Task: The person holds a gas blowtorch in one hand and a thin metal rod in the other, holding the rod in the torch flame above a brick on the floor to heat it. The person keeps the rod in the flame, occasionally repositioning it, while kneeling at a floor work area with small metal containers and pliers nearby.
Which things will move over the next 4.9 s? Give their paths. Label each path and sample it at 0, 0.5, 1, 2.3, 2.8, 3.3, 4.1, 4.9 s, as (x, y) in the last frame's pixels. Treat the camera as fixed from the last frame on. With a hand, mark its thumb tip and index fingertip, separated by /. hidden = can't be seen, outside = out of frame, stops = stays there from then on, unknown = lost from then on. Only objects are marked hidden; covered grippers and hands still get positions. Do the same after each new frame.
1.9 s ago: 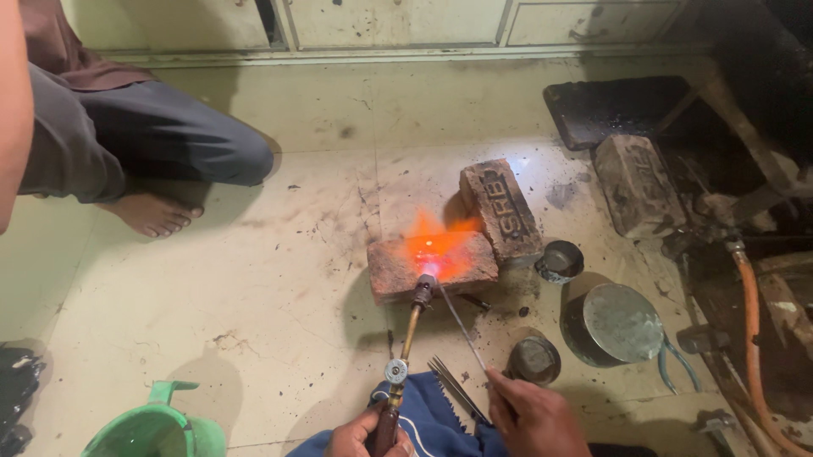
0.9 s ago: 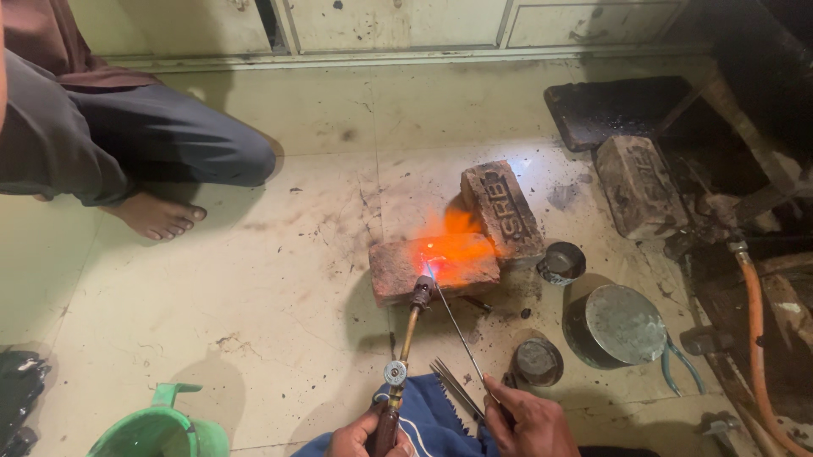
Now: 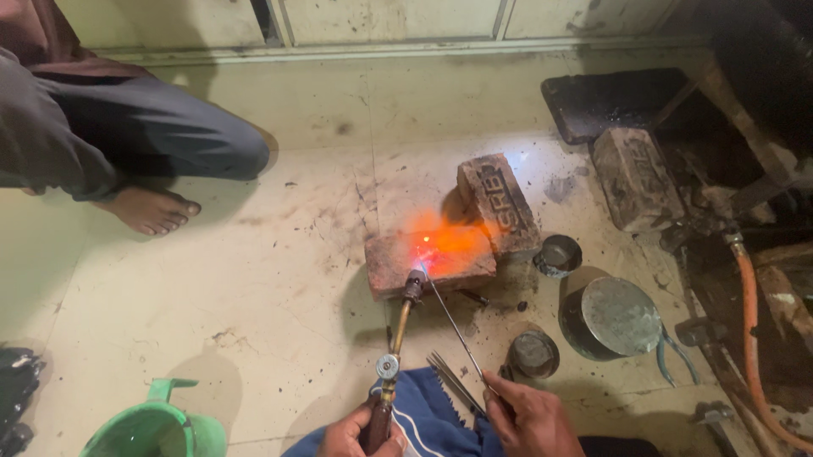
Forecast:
thin metal rod with dark handle: (465, 343) (463, 340) (467, 334) (473, 338) (473, 338) (479, 332) (482, 342) (484, 330)
left hand: (398, 440)/(394, 436) (394, 434)/(388, 400) (401, 433)/(396, 433) (398, 436)/(395, 403) (399, 433)/(395, 400) (401, 434)/(399, 424) (401, 435)/(400, 419) (400, 436)/(397, 411)
right hand: (491, 400)/(490, 373) (487, 395)/(487, 369) (495, 392)/(493, 366) (494, 381)/(496, 367) (496, 387)/(497, 368) (504, 381)/(504, 362) (505, 385)/(504, 363) (510, 382)/(511, 364)

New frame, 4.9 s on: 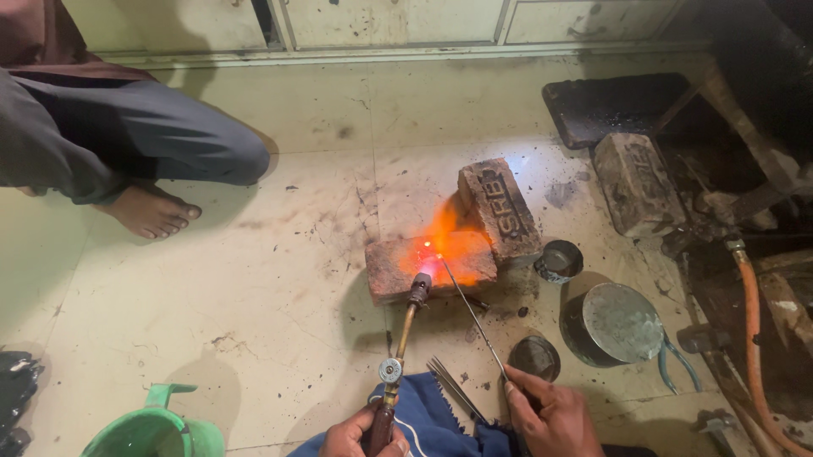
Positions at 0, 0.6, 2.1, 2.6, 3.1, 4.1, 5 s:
thin metal rod with dark handle: (484, 335) (475, 337) (476, 333) (479, 332) (474, 339) (469, 343) (478, 340)
right hand: (511, 388)/(511, 370) (504, 395)/(503, 369) (504, 394)/(499, 368) (506, 392)/(502, 367) (500, 395)/(493, 367) (492, 396)/(490, 369) (503, 391)/(503, 362)

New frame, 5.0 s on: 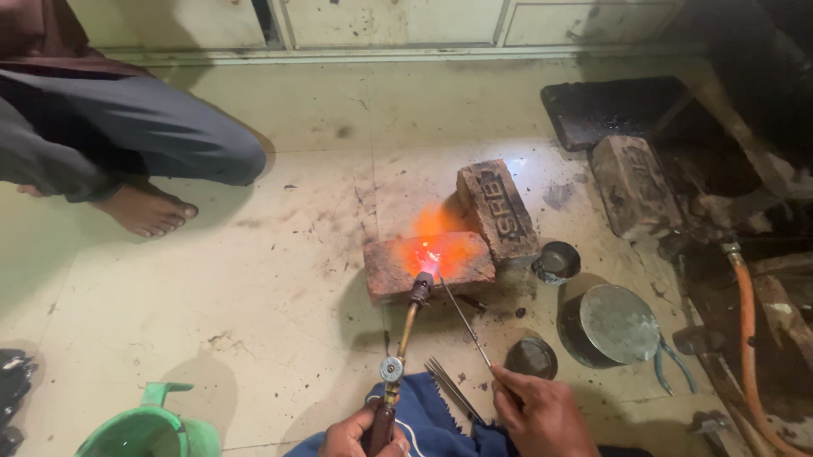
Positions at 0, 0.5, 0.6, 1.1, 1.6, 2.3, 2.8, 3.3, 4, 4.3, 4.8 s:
left hand: (400, 439)/(395, 424) (397, 438)/(393, 426) (395, 432)/(391, 401) (396, 432)/(390, 395) (395, 432)/(390, 396) (398, 435)/(393, 407) (393, 421)/(395, 405) (393, 438)/(391, 401) (397, 436)/(397, 410) (396, 436)/(393, 400) (391, 437)/(389, 399)

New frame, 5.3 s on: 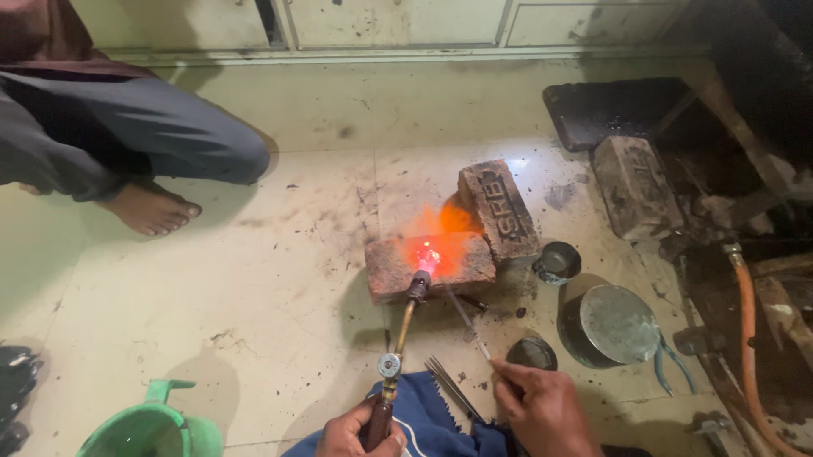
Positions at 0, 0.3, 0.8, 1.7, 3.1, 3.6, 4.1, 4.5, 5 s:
brass gas blowtorch: (393, 357) (390, 358) (394, 357) (383, 360) (380, 370) (381, 369) (401, 372) (399, 371) (385, 382)
thin metal rod with dark handle: (479, 339) (475, 336) (484, 340) (481, 338) (486, 368) stops
long metal tweezers: (456, 390) (456, 390) (456, 390) (456, 390) (456, 390) (453, 364) (440, 362) (497, 397) (611, 305)
left hand: (397, 435)/(394, 421) (395, 437)/(395, 421) (395, 437)/(393, 403) (385, 438)/(383, 419) (383, 451)/(379, 448) (380, 446)/(382, 419) (392, 426)/(395, 408) (397, 415)/(398, 398) (402, 414)/(404, 398)
right hand: (499, 381)/(497, 357) (503, 389)/(499, 360) (507, 385)/(508, 361) (501, 383)/(503, 366) (472, 432)/(465, 404) (451, 402)/(453, 400) (447, 392)/(449, 373) (485, 395)/(486, 390) (603, 299)/(594, 300)

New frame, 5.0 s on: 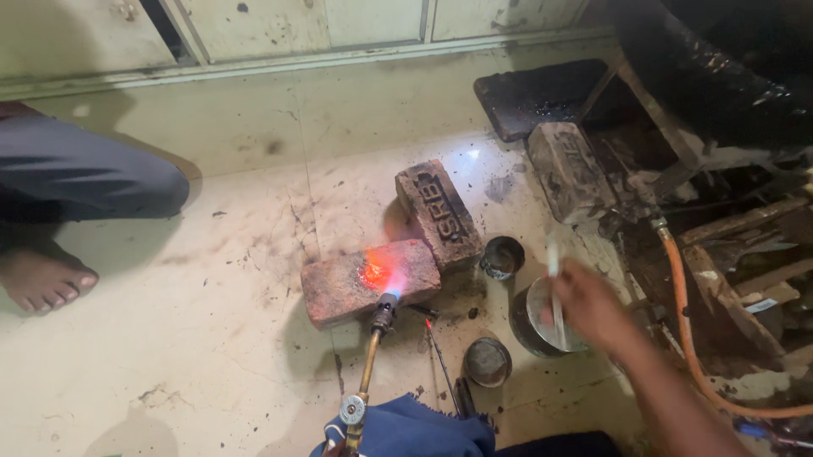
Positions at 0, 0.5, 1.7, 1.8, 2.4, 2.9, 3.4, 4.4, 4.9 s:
brass gas blowtorch: (356, 399) (365, 384) (361, 391) (358, 391) (364, 390) (364, 389) (362, 390) (362, 387) (370, 383)
long metal tweezers: (556, 294) (646, 392) (500, 362) (501, 362) (502, 365) (517, 369) (496, 374) (485, 359) (475, 320)
right hand: (554, 285)/(546, 286) (644, 436)/(617, 394) (522, 378)/(519, 377) (520, 379)/(516, 376) (522, 386)/(522, 378) (538, 386)/(536, 376) (508, 383)/(507, 377) (503, 376)/(498, 376) (498, 339)/(493, 326)

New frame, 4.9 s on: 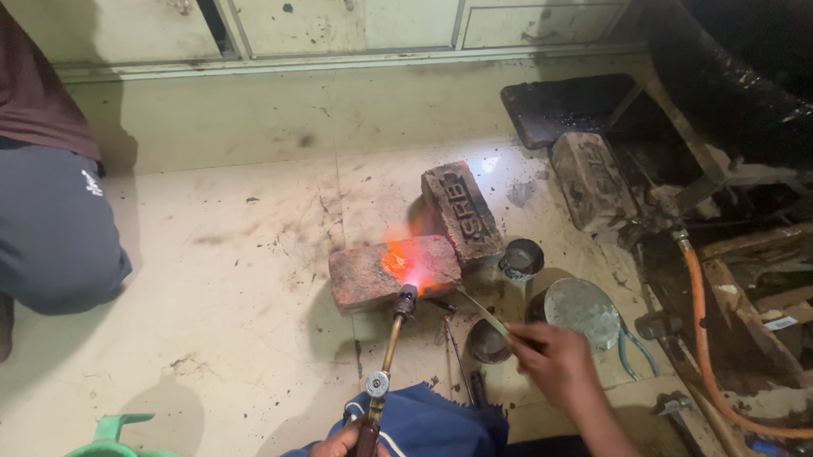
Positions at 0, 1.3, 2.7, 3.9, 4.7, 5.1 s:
brass gas blowtorch: (380, 376) (362, 365) (363, 375) (369, 375) (374, 374) (371, 368)
thin metal rod with dark handle: (462, 368) (459, 366) hidden (531, 361) (528, 357) (526, 354)
long metal tweezers: (490, 319) (532, 392) stops
small shallow metal cup: (489, 340) (489, 340) (489, 340) (477, 329) stops
right hand: (511, 340)/(507, 327) (472, 432)/(480, 403) (572, 400)/(558, 365) (582, 401)/(561, 381) (572, 394)/(561, 392) (570, 393)/(552, 378)

